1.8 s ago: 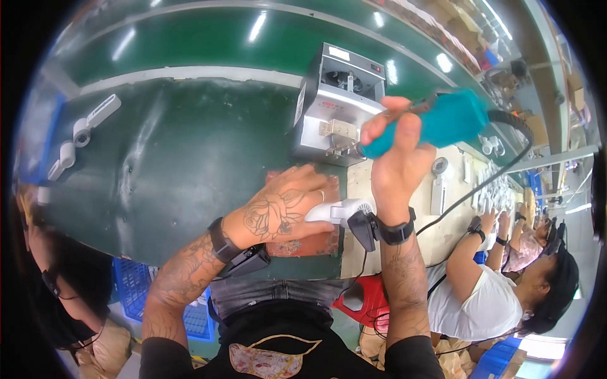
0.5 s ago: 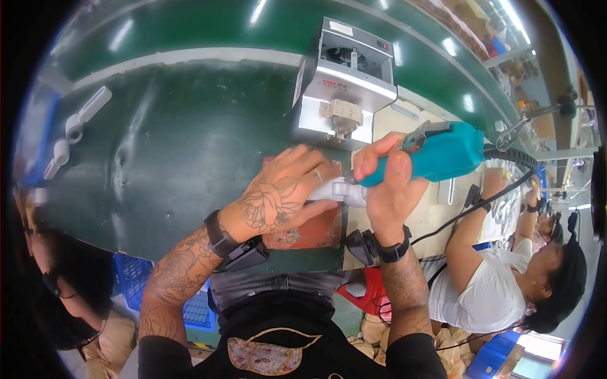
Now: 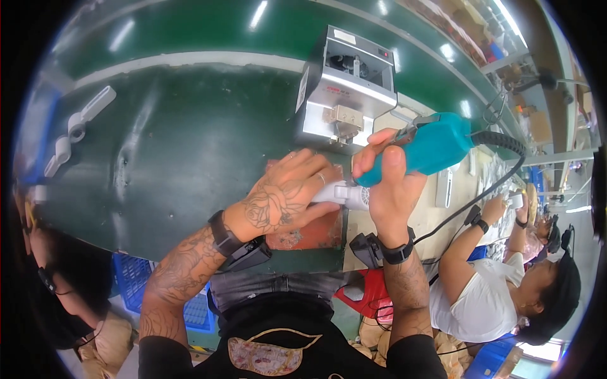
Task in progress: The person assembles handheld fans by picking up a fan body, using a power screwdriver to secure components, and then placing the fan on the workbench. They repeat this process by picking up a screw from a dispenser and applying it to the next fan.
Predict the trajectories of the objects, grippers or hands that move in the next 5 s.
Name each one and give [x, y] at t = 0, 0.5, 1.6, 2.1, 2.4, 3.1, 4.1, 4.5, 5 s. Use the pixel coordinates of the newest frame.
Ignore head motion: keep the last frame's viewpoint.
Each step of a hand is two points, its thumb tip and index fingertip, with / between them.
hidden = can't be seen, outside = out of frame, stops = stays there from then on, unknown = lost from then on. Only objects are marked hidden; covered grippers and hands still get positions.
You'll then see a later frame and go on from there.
teal power screwdriver: [420, 152] [421, 106] [421, 187] [445, 255] [450, 262] [435, 229] [460, 270] [455, 271] [419, 237]
white handheld fan: [332, 193] [333, 193] [328, 190] [341, 233] [183, 128] [140, 132] stops
white handheld fan: [445, 185] [445, 185] [445, 185] [445, 185] [445, 185] [445, 185] [445, 185] [494, 196] [424, 233]
left hand: [330, 207]/[337, 174] [328, 198]/[338, 176] [325, 197]/[338, 176] [320, 233]/[334, 213] [178, 156]/[173, 133] [322, 182]/[327, 147] [443, 175]/[427, 167] [440, 182]/[429, 168] [365, 224]/[367, 209]
right hand: [399, 145]/[376, 137] [395, 90]/[376, 91] [393, 193]/[379, 181] [454, 268]/[422, 229] [452, 278]/[427, 242] [410, 233]/[401, 220] [456, 283]/[437, 251] [448, 281]/[434, 249] [401, 239]/[398, 219]

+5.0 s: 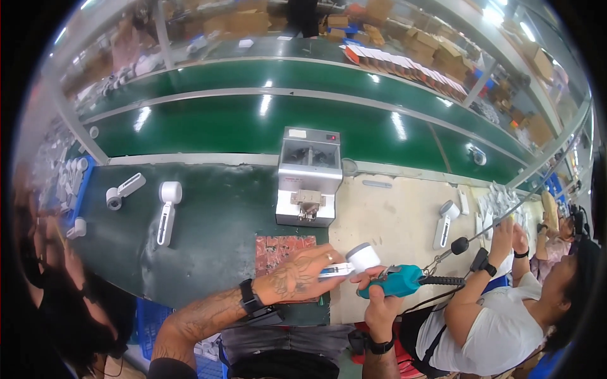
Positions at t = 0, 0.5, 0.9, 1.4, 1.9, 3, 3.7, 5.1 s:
teal power screwdriver: [392, 282] [402, 268] [378, 215] [341, 172] [360, 212] [363, 192] [360, 233] [410, 305]
white handheld fan: [347, 266] [317, 253] [315, 265] [307, 259] [309, 259] [308, 258] [306, 257] [224, 237]
left hand: [341, 279]/[342, 266] [314, 264]/[314, 249] [315, 273]/[319, 249] [311, 272]/[315, 245] [312, 271]/[315, 246] [311, 270]/[313, 243] [306, 263]/[311, 244] [221, 253]/[219, 238]
right hand: [370, 286]/[372, 270] [388, 278]/[375, 251] [365, 220]/[354, 197] [317, 173]/[317, 168] [335, 212]/[331, 203] [336, 184]/[331, 184] [341, 235]/[336, 221] [416, 313]/[392, 293]

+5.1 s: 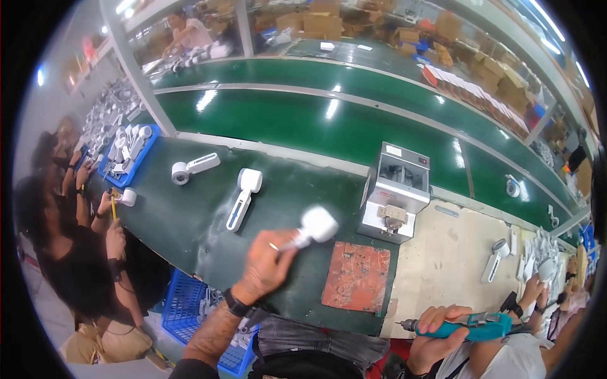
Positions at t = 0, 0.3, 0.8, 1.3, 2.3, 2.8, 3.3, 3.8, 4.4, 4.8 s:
teal power screwdriver: [465, 327] [468, 324] [480, 349] [475, 338] [455, 293] [467, 241] [433, 198] [445, 243] [437, 242] [448, 209]
white handheld fan: [303, 236] [262, 202] stops
white handheld fan: [495, 260] [495, 260] [495, 260] [472, 248] [403, 270] [385, 275] [380, 269] stops
left hand: [295, 251]/[298, 237] [321, 232]/[327, 208] [474, 240]/[471, 234] [471, 248]/[458, 242] [393, 278]/[392, 268] [382, 282]/[384, 266] [380, 281]/[387, 261] [380, 279]/[386, 261] [379, 279]/[385, 261] [377, 276]/[385, 260]
right hand: [470, 333]/[452, 315] [454, 328]/[447, 308] [464, 354]/[462, 332] [464, 347]/[455, 324] [440, 292]/[432, 278] [460, 237]/[440, 219] [417, 194]/[409, 194] [429, 241]/[418, 230] [418, 241]/[411, 241] [433, 199]/[422, 195]

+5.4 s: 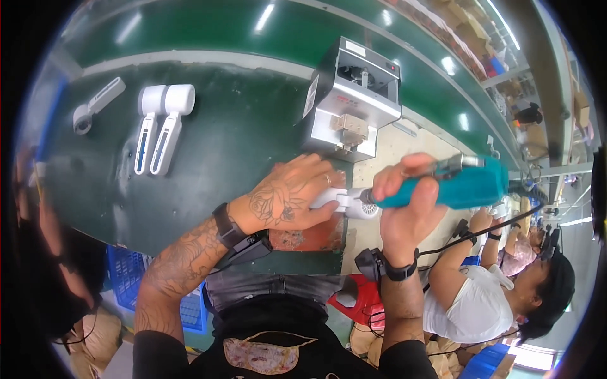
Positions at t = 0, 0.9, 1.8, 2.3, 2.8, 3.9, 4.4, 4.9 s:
teal power screwdriver: [444, 186] [439, 208] [495, 272] [488, 282] [461, 246] [409, 189] stops
white handheld fan: [337, 199] [329, 201] [186, 135] stops
white handheld fan: [446, 194] [446, 194] [446, 194] [436, 189] [414, 211] [334, 238] [329, 238] [326, 240]
white fan handle cover: hidden hidden hidden hidden hidden [340, 260] [341, 263] [348, 279]
left hand: [332, 204]/[339, 183] [328, 208]/[338, 188] [237, 159]/[240, 132] [437, 192]/[425, 176] [384, 215]/[389, 202] [313, 236]/[340, 233] [315, 233]/[342, 228] [316, 236]/[345, 231]
right hand: [428, 181]/[402, 157] [374, 206]/[369, 198] [451, 283]/[427, 253] [438, 289]/[421, 260] [422, 239]/[411, 223] [326, 265]/[348, 237] [327, 266]/[348, 243] [329, 274]/[347, 261]

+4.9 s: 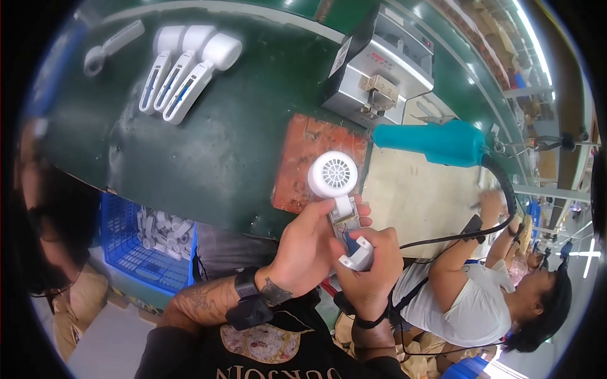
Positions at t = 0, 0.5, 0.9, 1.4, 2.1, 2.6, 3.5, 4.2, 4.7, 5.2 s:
white handheld fan: [342, 202] [344, 203] [342, 201] [341, 204] [342, 202] [340, 204] [342, 201] [347, 203] [333, 208] [307, 172]
white fan handle cover: [357, 254] [347, 252] [360, 240] [357, 248] [363, 242] [385, 246] [390, 223] [355, 232] [347, 243] hidden
left hand: [329, 199]/[360, 199] [332, 205]/[359, 203] [331, 200]/[357, 197] [329, 200]/[354, 197] [329, 197]/[355, 197] [341, 206]/[357, 201] [342, 203]/[358, 198] [326, 191]/[358, 194] [347, 221]/[352, 194] [302, 184]/[315, 154]
right hand: [335, 246]/[359, 233] [337, 249]/[348, 228] [345, 237]/[358, 221] [350, 243]/[359, 228] [349, 239]/[359, 227] [356, 242]/[365, 226] [380, 232]/[401, 200] [340, 234]/[365, 204] [330, 244]/[368, 213] [322, 237]/[326, 228]

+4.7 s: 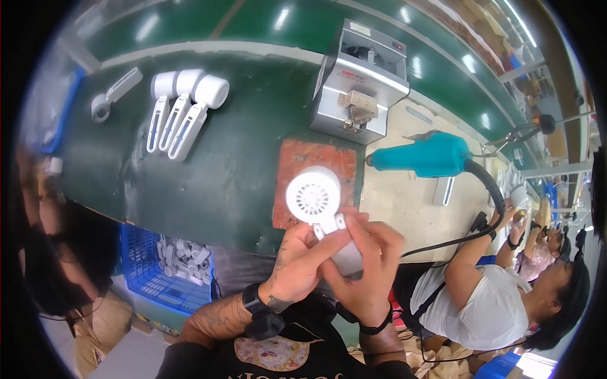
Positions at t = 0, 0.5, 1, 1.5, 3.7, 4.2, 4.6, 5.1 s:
teal power screwdriver: [421, 156] [421, 156] [421, 156] [419, 161] [451, 129] [433, 127] [428, 122] [425, 83]
white handheld fan: [327, 223] [295, 193] [312, 196] [317, 195] [352, 179] stops
left hand: [341, 233]/[347, 208] [294, 204]/[307, 175] [313, 209]/[329, 188] [318, 213]/[309, 197] [350, 195]/[355, 165] [349, 196]/[352, 167] [348, 195]/[353, 166] [344, 184]/[354, 165]
right hand: [331, 256]/[361, 224] [319, 250]/[324, 242] [329, 249]/[324, 249] [378, 176]/[400, 155] [438, 127]/[406, 119] [415, 136]/[394, 135] [412, 127]/[391, 130] [404, 77]/[387, 82]

